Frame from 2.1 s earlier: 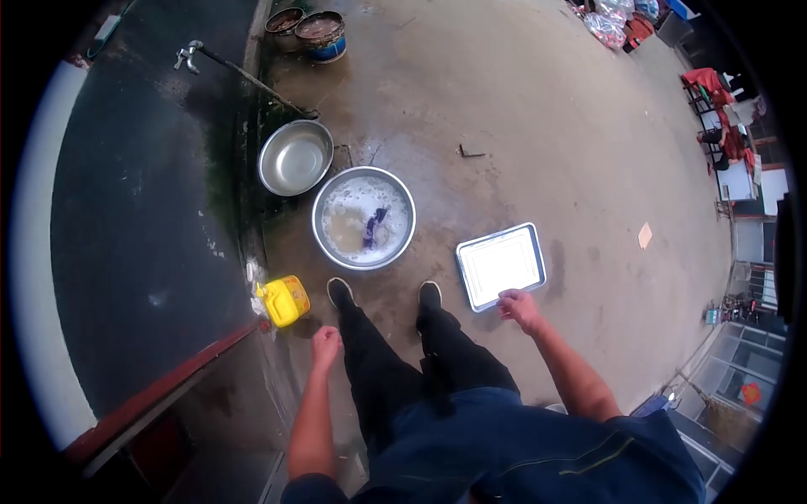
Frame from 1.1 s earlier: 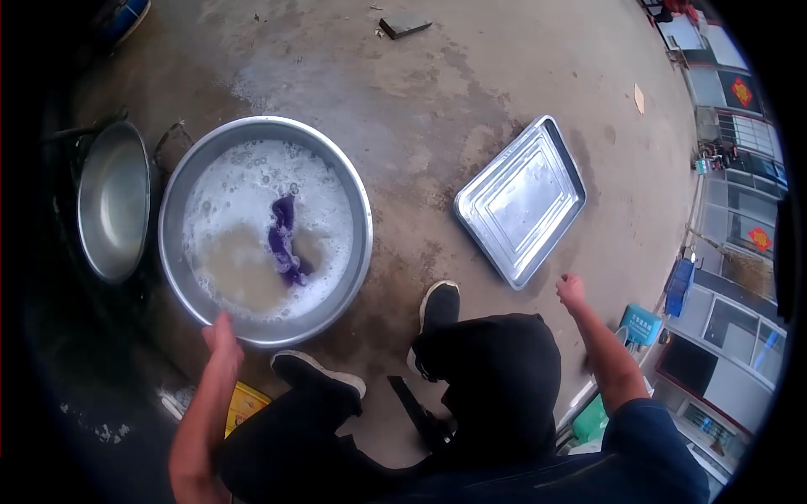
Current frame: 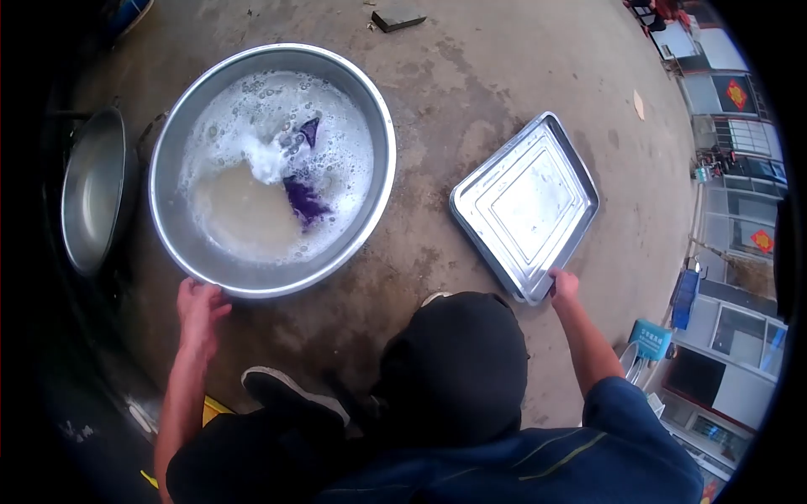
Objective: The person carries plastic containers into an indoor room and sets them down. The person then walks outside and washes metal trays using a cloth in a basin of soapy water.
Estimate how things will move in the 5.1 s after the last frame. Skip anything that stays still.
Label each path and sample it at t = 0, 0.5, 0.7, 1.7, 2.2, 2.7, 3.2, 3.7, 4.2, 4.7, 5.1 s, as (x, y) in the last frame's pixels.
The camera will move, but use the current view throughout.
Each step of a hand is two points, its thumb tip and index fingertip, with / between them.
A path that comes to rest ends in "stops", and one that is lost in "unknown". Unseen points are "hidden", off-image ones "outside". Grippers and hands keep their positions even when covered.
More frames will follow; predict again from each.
rectangular metal tray: (528, 205) (551, 160) (511, 79) (119, 185) (160, 152) (178, 158) (181, 164) (191, 171) (191, 166) stops
purple cloth: (304, 186) (304, 186) (304, 186) (283, 203) (290, 153) (151, 185) (279, 125) (134, 107) (281, 116) (124, 212) (290, 169)
left hand: (212, 284)/(205, 275) (243, 221)/(244, 209) (330, 210)/(321, 179) unknown
right hand: (550, 270)/(553, 274) (581, 245)/(570, 237) (558, 189)/(545, 179) (296, 193)/(298, 164) (293, 136)/(301, 139) (133, 193)/(146, 186) (273, 128)/(281, 121) (119, 125)/(118, 96) (279, 115)/(287, 102) (122, 249)/(115, 230) (285, 168)/(293, 158)

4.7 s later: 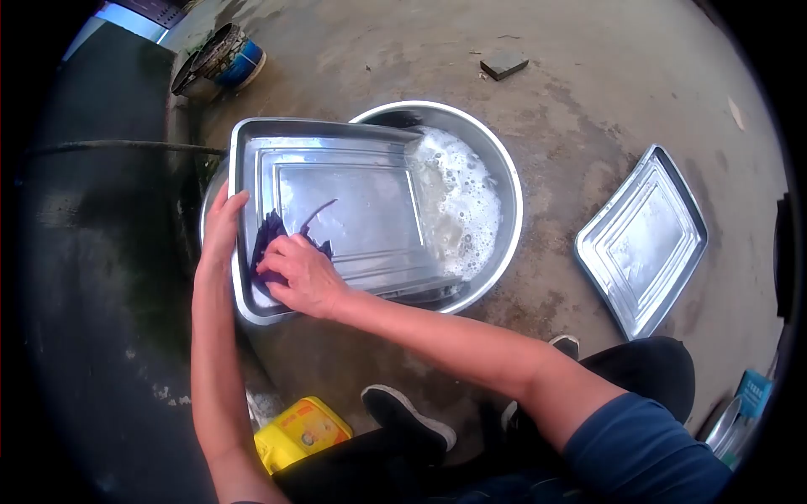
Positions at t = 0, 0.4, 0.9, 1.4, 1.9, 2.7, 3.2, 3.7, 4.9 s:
rectangular metal tray: (338, 212) (335, 213) (331, 211) (333, 212) (320, 202) (334, 200) (325, 204) (346, 228) (351, 231)
purple cloth: (280, 252) (426, 218) (328, 211) (361, 220) (360, 251) (271, 282) (416, 258) (285, 202) (284, 194)
left hand: (241, 192)/(244, 173) (241, 192)/(241, 172) (242, 198)/(240, 174) (242, 193)/(240, 170) (217, 204)/(212, 165) (234, 196)/(230, 159) (232, 199)/(227, 164) (247, 228)/(242, 189) (249, 243)/(245, 211)
right hand: (279, 280)/(273, 265) (420, 219)/(427, 210) (328, 205)/(334, 198) (358, 215)/(362, 208) (365, 264)/(367, 256) (254, 291)/(264, 282) (413, 242)/(422, 246) (265, 225)/(258, 192) (270, 219)/(261, 198)

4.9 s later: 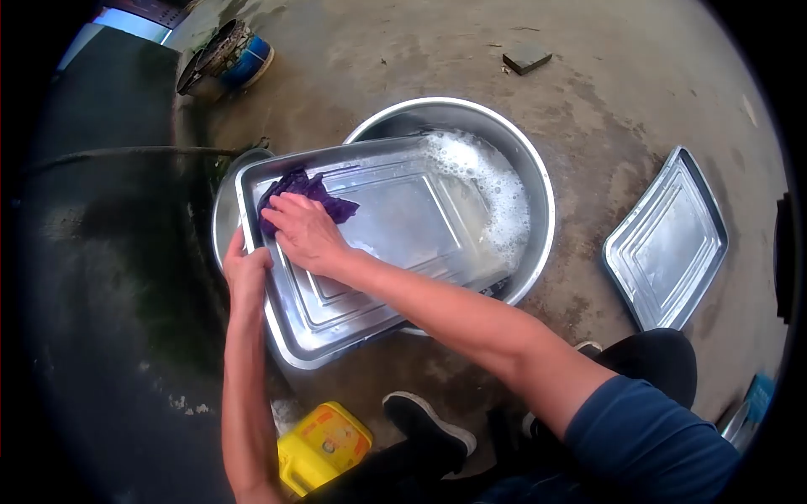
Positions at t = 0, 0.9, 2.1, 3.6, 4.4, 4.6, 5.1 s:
rectangular metal tray: (375, 241) (365, 235) (363, 235) (362, 258) (352, 250) stops
purple cloth: (300, 202) (307, 272) (331, 303) (338, 211) (424, 182) (338, 196) (304, 185)
left hand: (265, 256)/(258, 221) (257, 227)/(253, 224) (245, 226)/(258, 213) (284, 294)/(277, 257) (269, 271)/(266, 239) (270, 269)/(268, 239) (274, 281)/(271, 244)
right hand: (286, 230)/(276, 207) (299, 309)/(284, 294) (315, 313)/(311, 305) (315, 207)/(318, 201) (405, 174)/(413, 160) (319, 202)/(316, 182) (300, 182)/(319, 160)

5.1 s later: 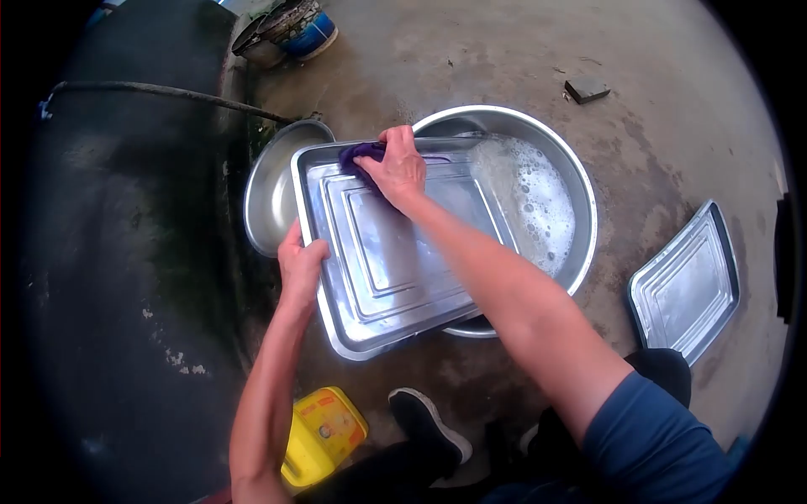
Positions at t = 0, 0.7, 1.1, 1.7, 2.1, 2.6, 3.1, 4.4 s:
purple cloth: (366, 163) (338, 204) (295, 186) (323, 230) (309, 198) (335, 255) (306, 197) (343, 339)
left hand: (322, 250)/(323, 213) (328, 258)/(323, 218) (336, 282)/(320, 220) (335, 287)/(317, 222) (339, 293)/(316, 223) (334, 282)/(317, 222) (294, 246)/(319, 218) (309, 231)/(344, 230)
right hand: (362, 158)/(386, 141) (336, 199)/(344, 192) (289, 179)/(297, 168) (302, 219)/(312, 212) (287, 177)/(302, 169) (305, 232)/(320, 226) (292, 189)/(305, 183) (333, 335)/(346, 323)

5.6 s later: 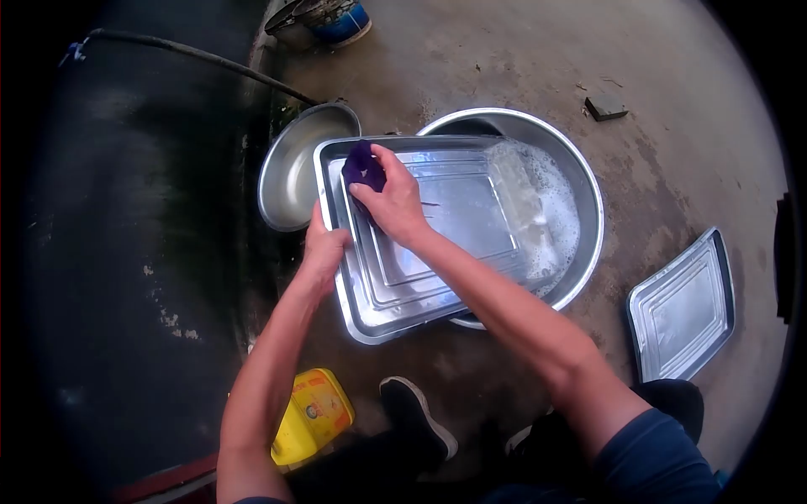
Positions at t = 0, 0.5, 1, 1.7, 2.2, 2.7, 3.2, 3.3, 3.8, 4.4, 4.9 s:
rectangular metal tray: (426, 227) (428, 227) (407, 251) (410, 245) (406, 255) (417, 256) (404, 261) (403, 260) (402, 255) (411, 244) (418, 239)
purple cloth: (363, 170) (299, 125) (432, 134) (406, 148) (465, 178) (354, 195) (476, 197) (485, 216) (467, 298) (426, 260) (379, 202)
left hand: (349, 234)/(335, 195) (354, 248)/(330, 194) (345, 278)/(319, 221) (336, 275)/(308, 227) (328, 296)/(299, 239) (329, 296)/(304, 241) (325, 274)/(301, 223) (322, 268)/(301, 221) (319, 255)/(310, 224) (328, 253)/(323, 224) (311, 235)/(332, 228)
right hand: (359, 188)/(370, 154) (303, 127)/(310, 117) (430, 134)/(438, 129) (407, 139)/(414, 133) (464, 186)/(472, 178) (362, 209)/(360, 197) (484, 210)/(484, 204) (489, 228)/(492, 220) (446, 297)/(449, 286) (430, 235)/(440, 229) (361, 216)/(371, 183)

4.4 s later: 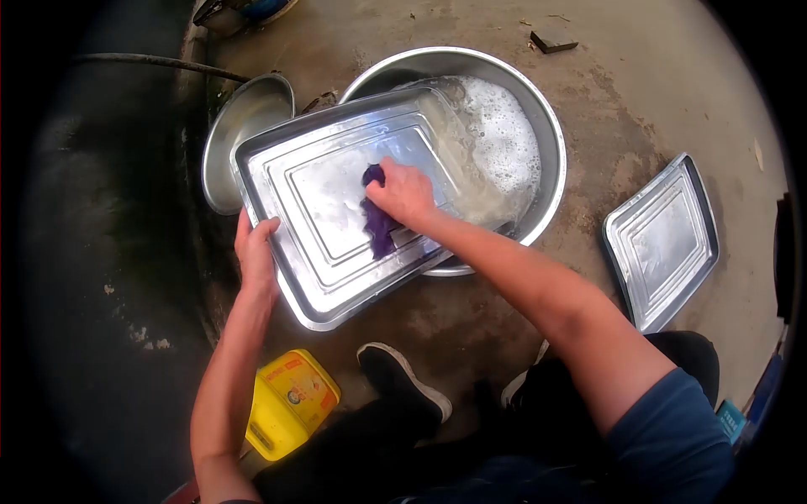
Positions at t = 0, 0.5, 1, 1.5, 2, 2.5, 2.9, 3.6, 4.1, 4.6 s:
rectangular metal tray: (357, 197) (364, 190) (372, 180) (371, 188) (385, 191) (328, 182) (309, 166) (327, 182) (330, 180) (333, 190)
purple cloth: (377, 212) (316, 158) (324, 234) (297, 166) (356, 203) (433, 167) (424, 187) (410, 144) (434, 178) (404, 125)
left hand: (270, 222)/(262, 195) (249, 207)/(271, 196) (273, 205)/(278, 188) (297, 246)/(288, 208) (289, 234)/(287, 205) (225, 218)/(211, 186) (203, 214)/(187, 174) (218, 206)/(207, 166) (222, 195)/(218, 163) (230, 197)/(225, 172)
right hand: (377, 184)/(387, 177) (299, 177)/(305, 141) (319, 253)/(306, 242) (279, 182)/(265, 174) (358, 223)/(346, 212) (435, 179)/(435, 173) (416, 169)/(420, 168) (415, 160)/(408, 142) (420, 162)/(419, 157) (407, 144)/(408, 126)

